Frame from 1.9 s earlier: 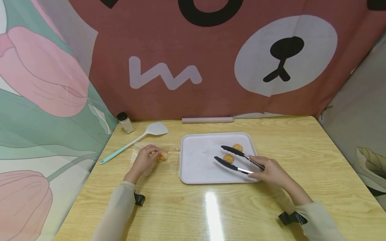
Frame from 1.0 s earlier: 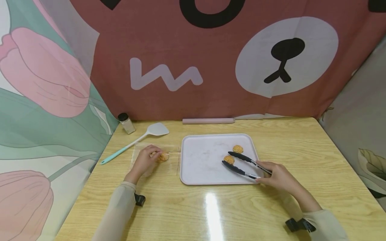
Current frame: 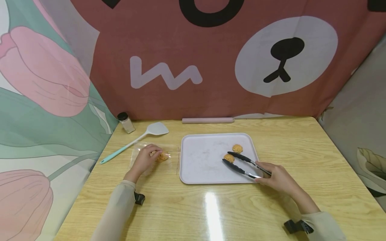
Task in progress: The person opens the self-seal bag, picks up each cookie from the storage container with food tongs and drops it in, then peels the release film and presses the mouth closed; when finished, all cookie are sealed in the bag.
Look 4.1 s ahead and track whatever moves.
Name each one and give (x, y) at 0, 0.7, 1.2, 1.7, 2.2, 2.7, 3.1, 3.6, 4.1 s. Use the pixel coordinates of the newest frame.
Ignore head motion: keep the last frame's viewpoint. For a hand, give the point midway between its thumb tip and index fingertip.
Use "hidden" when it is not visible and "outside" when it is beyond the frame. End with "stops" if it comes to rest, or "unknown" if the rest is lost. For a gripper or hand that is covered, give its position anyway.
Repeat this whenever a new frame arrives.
black-tipped metal tongs: (253, 169) (237, 164) (219, 162) (206, 161) (200, 159) (195, 158) (189, 158) stops
round golden cookie: (229, 158) (214, 154) (195, 154) (183, 156) (178, 157) (174, 157) (168, 158) stops
right hand: (257, 172) (242, 166) (222, 164) (209, 162) (204, 159) (198, 158) (192, 158) stops

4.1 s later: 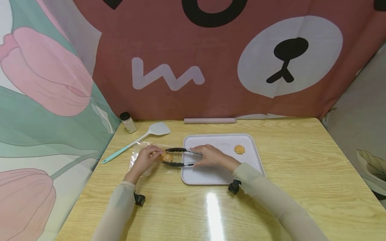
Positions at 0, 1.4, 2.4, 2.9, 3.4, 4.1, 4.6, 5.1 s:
black-tipped metal tongs: (189, 157) (226, 160) (258, 158) (260, 160) (261, 161) (261, 161) (252, 159) (235, 158)
round golden cookie: (239, 149) (239, 149) (239, 149) (239, 149) (240, 149) (240, 149) (230, 149) (213, 150)
right hand: (193, 158) (231, 162) (264, 161) (265, 162) (265, 163) (266, 164) (257, 162) (239, 161)

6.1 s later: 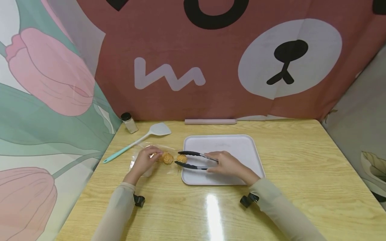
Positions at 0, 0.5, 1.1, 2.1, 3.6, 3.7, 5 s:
black-tipped metal tongs: (203, 162) (197, 161) (189, 160) (197, 160) (218, 157) (224, 157) (284, 156)
round golden cookie: (182, 159) (176, 160) (168, 161) (166, 164) stops
right hand: (207, 163) (200, 162) (192, 162) (201, 161) (222, 159) (228, 159) (289, 158)

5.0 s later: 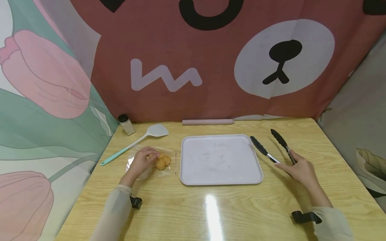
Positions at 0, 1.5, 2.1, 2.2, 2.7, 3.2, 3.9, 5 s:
black-tipped metal tongs: (280, 155) (286, 157) (285, 157) (287, 162) stops
left hand: (160, 155) (161, 156) (160, 155) (160, 154) (160, 154) (160, 154) (159, 155) (171, 145)
right hand: (286, 156) (288, 159) (281, 152) (273, 150) (230, 146) (189, 147) (175, 151) (172, 147)

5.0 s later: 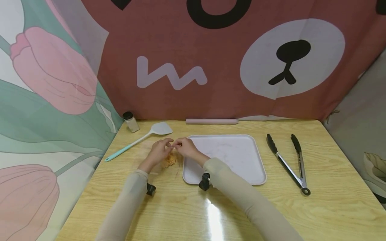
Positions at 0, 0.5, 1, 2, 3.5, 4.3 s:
clear self-seal bag: (164, 161) (165, 161) (165, 160) (165, 160) (164, 158) (163, 152)
left hand: (174, 144) (176, 147) (176, 148) (174, 148) (170, 144) (160, 135)
right hand: (175, 146) (178, 148) (177, 147) (183, 147) (183, 148) (191, 151)

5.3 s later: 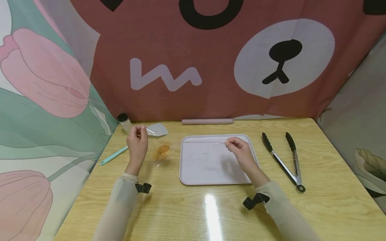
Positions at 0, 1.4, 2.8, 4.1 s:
clear self-seal bag: (156, 150) (162, 150) (193, 153) (213, 152)
thin clear release film strip: (205, 143) (283, 164) hidden hidden
left hand: (145, 128) (157, 126) (182, 127) (190, 136)
right hand: (227, 144) (293, 163) (215, 145) (228, 136)

